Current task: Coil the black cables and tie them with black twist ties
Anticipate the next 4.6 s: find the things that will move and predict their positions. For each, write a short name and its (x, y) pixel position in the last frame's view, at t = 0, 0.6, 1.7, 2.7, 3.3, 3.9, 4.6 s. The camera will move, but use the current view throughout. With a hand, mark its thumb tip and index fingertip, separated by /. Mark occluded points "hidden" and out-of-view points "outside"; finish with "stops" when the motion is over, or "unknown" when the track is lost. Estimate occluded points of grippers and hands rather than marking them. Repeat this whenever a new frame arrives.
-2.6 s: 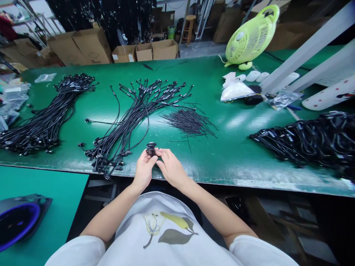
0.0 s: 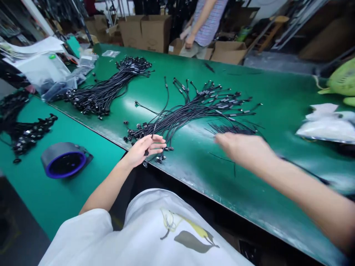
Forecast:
black cable: (154, 132) (187, 135) (196, 153) (186, 179) (191, 185) (200, 185) (206, 159)
left hand: (154, 138)/(161, 139) (153, 140)/(162, 137) (189, 158)/(188, 166) (189, 185)/(184, 187) (192, 189)/(186, 192) (206, 185)/(196, 190) (207, 162)/(202, 168)
right hand: (218, 140)/(223, 143) (233, 148)/(226, 147) (205, 152)/(199, 160) (193, 181)/(191, 180) (195, 186)/(194, 189) (201, 189)/(199, 188) (261, 153)/(257, 151)

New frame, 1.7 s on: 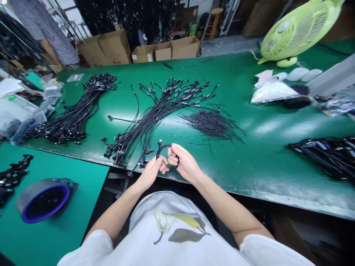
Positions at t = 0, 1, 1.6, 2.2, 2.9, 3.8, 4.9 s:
black cable: (165, 149) (168, 176) (175, 179) (182, 177) (178, 151) (174, 161) (165, 148)
left hand: (161, 156)/(164, 163) (171, 181)/(168, 183) (176, 183)/(172, 187) (185, 176)/(180, 183) (178, 153)/(178, 160) (175, 162)/(179, 165) (164, 145)/(174, 147)
right hand: (170, 146)/(170, 155) (173, 175)/(172, 175) (179, 179)/(178, 182) (184, 180)/(183, 180) (224, 129)/(222, 129) (179, 167)/(174, 166) (168, 151)/(168, 155)

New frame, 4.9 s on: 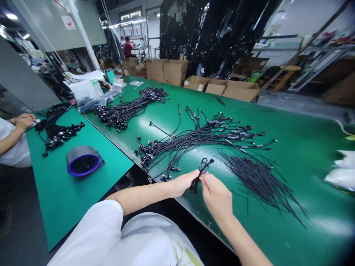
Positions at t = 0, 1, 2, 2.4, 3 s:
black cable: (200, 174) (208, 185) (229, 197) (246, 214) (241, 212)
black twist tie: (202, 172) (212, 184) (229, 197) (250, 208) (239, 206)
left hand: (200, 171)/(210, 178) (211, 198)/(211, 185) (222, 209)/(224, 185) (226, 204)/(232, 188) (234, 202)/(236, 202)
right hand: (203, 179)/(200, 183) (216, 188)/(211, 196) (230, 198)/(227, 200) (254, 206)/(238, 201) (244, 207)/(227, 207)

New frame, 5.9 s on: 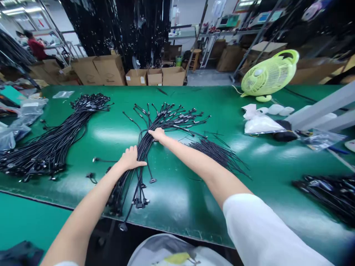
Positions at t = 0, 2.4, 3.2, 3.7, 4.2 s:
thin bunch of black cables: (143, 148) (145, 142) (137, 140) (137, 140) (143, 145)
thick bunch of black cables: (64, 134) (85, 134) (105, 147) (105, 145) (102, 145)
left hand: (145, 161)/(136, 148) (98, 125)/(90, 128) (89, 144)/(80, 150) (100, 147)/(93, 138) (110, 137)/(104, 130)
right hand: (148, 130)/(153, 131) (148, 127)/(147, 128) (121, 118)/(118, 118) (110, 112)/(110, 113) (154, 118)/(152, 120)

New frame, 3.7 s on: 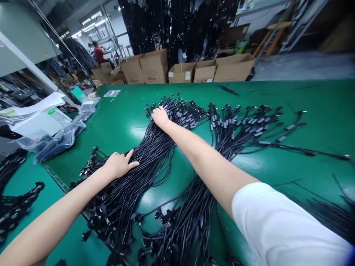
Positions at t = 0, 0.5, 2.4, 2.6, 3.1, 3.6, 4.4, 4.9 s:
thin bunch of black cables: (204, 185) (213, 188) (220, 194) stops
left hand: (140, 164)/(133, 149) (152, 152)/(146, 139) unknown
right hand: (154, 117)/(153, 117) (227, 136)/(220, 137) unknown

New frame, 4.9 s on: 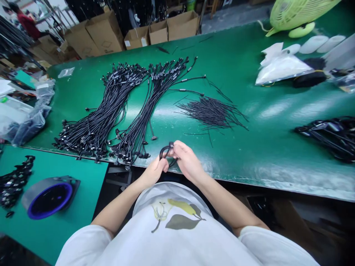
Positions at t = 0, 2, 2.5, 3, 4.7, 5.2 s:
black cable: (168, 154) hidden hidden (172, 215) (163, 190) (172, 162)

